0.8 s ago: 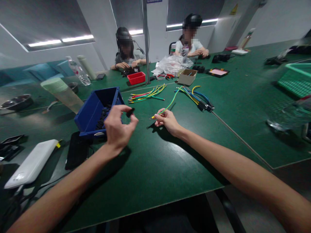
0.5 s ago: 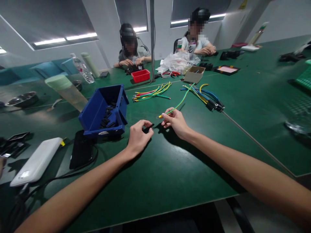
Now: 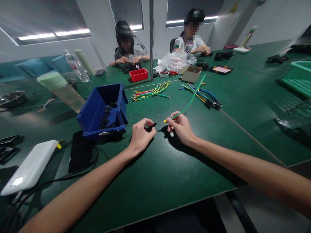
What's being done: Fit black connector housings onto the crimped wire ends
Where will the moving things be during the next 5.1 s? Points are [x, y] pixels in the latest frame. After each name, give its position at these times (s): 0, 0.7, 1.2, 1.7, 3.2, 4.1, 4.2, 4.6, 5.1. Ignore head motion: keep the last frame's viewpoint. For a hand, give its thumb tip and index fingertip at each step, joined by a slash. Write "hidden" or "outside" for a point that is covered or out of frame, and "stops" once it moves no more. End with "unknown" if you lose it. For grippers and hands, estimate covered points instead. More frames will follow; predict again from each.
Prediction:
green-yellow wire with yellow crimp sleeve: [191, 101] [195, 101] [194, 102] [195, 103] [184, 108] [187, 108] [188, 109] stops
black connector housing: [151, 127] [154, 127] [157, 126] [157, 129] [158, 128] [156, 128] [156, 128] [158, 127] [159, 127]
left hand: [154, 128]/[155, 126] [156, 129]/[158, 127] [157, 130]/[161, 130] [159, 131]/[160, 129] [163, 131]/[160, 125] [162, 130]/[159, 126] [163, 130]/[159, 126] [163, 129]/[161, 125] [164, 130]/[162, 125]
right hand: [166, 118]/[171, 118] [166, 119]/[169, 119] [165, 122]/[168, 122] [164, 124]/[167, 124] [163, 126]/[165, 126] [164, 123]/[168, 124] [165, 123]/[168, 124] stops

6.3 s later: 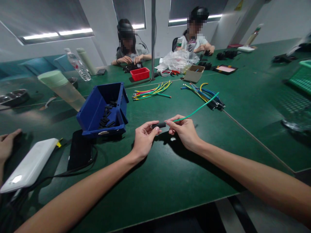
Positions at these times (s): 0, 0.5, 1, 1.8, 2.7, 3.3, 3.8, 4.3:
green-yellow wire with yellow crimp sleeve: [195, 111] [193, 111] [195, 111] [194, 108] [189, 101] [182, 104] [175, 106] [170, 94]
black connector housing: [159, 125] [159, 126] [160, 126] [163, 127] [166, 129] [161, 128] [159, 128] [166, 123]
left hand: [161, 128]/[159, 122] [162, 129]/[161, 123] [159, 128]/[159, 124] [157, 131]/[162, 127] [164, 130]/[165, 131] [161, 130]/[161, 127] [159, 130]/[160, 128] [160, 127]/[157, 124]
right hand: [166, 122]/[168, 123] [165, 121]/[167, 123] [165, 121]/[167, 124] [164, 123]/[170, 124] [163, 125]/[164, 122] [161, 127]/[162, 124] [158, 127]/[159, 122] [163, 121]/[161, 111]

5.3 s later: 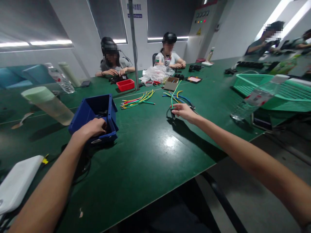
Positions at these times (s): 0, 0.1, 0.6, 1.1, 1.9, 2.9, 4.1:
black connector housing: [173, 113] [179, 108] [187, 106] [185, 106] stops
black connector housing: hidden hidden hidden hidden hidden [142, 132] [132, 130]
left hand: [104, 132]/[106, 130] [104, 130]/[104, 131] [108, 121]/[112, 120] [108, 124]/[111, 122] unknown
right hand: [171, 112]/[169, 108] [177, 108]/[176, 105] [189, 103]/[186, 103] [186, 103]/[183, 102] [140, 108]/[140, 104] [128, 108]/[129, 106] [146, 132]/[147, 131]

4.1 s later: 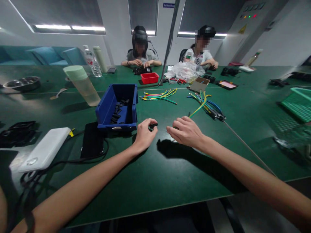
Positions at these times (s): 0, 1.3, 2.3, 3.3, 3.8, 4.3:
green-yellow crimped wire: [200, 107] [207, 130] stops
black connector housing: [153, 126] [162, 130] [162, 130] [164, 133] stops
left hand: [156, 127]/[158, 124] [164, 133]/[166, 130] [165, 133]/[167, 130] [168, 135]/[169, 132] stops
right hand: [169, 131]/[169, 130] [172, 132]/[171, 131] [172, 132]/[171, 132] [172, 135]/[168, 134] [173, 135]/[170, 134] [172, 134]/[174, 137]

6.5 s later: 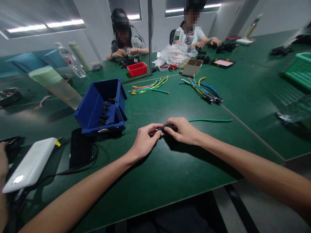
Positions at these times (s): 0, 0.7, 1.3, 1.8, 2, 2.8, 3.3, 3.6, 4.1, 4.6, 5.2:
green-yellow crimped wire: [198, 120] [197, 118] [197, 119] [196, 116] [201, 113] [186, 95] [169, 92] [172, 91] [161, 92] [162, 94] [159, 88]
left hand: [163, 132]/[165, 126] [163, 132]/[164, 126] [163, 133]/[164, 126] [161, 131]/[162, 129] [160, 131]/[161, 132] [160, 129]/[158, 130] [159, 127]/[157, 128] [161, 128]/[159, 130] [161, 128]/[160, 129] [162, 130]/[164, 129] [100, 87]/[107, 84]
right hand: [166, 129]/[164, 129] [172, 129]/[166, 127] [171, 127]/[164, 125] [168, 126]/[164, 127] [168, 125]/[163, 129] [169, 123]/[162, 124] [159, 125]/[158, 123] [159, 126]/[160, 124] [158, 128]/[163, 124] [161, 127]/[163, 125] [165, 123]/[166, 121]

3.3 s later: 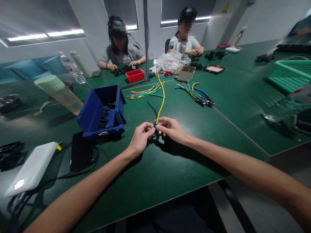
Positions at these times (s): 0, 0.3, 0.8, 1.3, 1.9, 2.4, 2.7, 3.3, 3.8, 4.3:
green-yellow crimped wire: [164, 97] [167, 96] [157, 97] [158, 99] [155, 93] [160, 92] [165, 93] [182, 103] [204, 93] [196, 91]
black connector housing: [156, 129] [158, 131] [159, 132] [160, 134] [163, 127] [169, 123] [173, 122] [207, 120] [220, 108] [207, 100]
left hand: [156, 129]/[154, 130] [158, 130]/[156, 131] [158, 130]/[157, 131] [159, 132]/[161, 131] [103, 94]/[109, 91] [105, 123]/[109, 121] [109, 122]/[112, 120] [116, 119]/[117, 115] [114, 118]/[116, 117] [112, 119]/[117, 117]
right hand: [156, 127]/[155, 125] [156, 128]/[157, 126] [155, 129]/[160, 126] [158, 129]/[160, 127] [161, 125]/[162, 123] [165, 119]/[167, 117] [169, 118]/[170, 116] [203, 119]/[203, 118] [216, 106]/[218, 108] [203, 96]/[205, 96]

